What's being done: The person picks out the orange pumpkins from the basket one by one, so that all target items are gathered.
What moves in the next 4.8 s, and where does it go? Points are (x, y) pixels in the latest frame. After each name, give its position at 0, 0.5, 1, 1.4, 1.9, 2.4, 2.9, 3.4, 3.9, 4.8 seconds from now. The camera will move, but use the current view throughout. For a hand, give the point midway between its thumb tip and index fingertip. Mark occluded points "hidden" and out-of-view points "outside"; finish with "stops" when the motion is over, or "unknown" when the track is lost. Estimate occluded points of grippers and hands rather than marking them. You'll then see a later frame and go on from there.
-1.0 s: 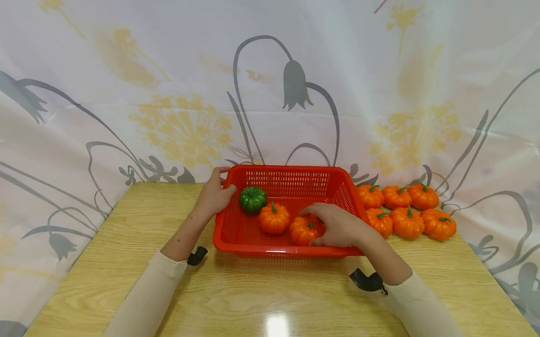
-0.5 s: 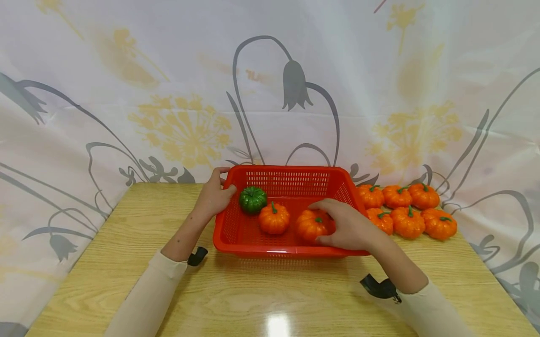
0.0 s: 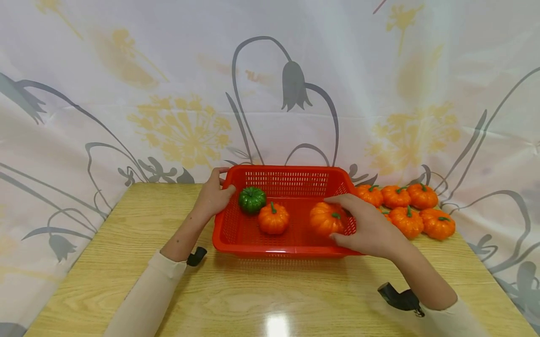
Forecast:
small orange pumpkin: (327, 219) (352, 222) (372, 226) (391, 234) (397, 246) (384, 255) stops
right hand: (330, 218) (353, 220) (373, 225) (391, 232) (395, 247) (382, 254) (381, 254) (390, 240) (353, 224) (299, 223)

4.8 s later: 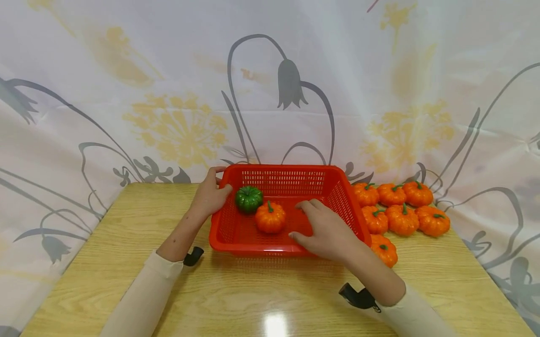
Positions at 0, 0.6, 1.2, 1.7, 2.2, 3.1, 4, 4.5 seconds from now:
small orange pumpkin: (270, 217) (270, 217) (268, 218) (268, 224) (270, 223) (293, 220) (366, 218) (392, 228)
right hand: (295, 222) (274, 216) (264, 214) (268, 220) (269, 219) (292, 218) (361, 215) (387, 223)

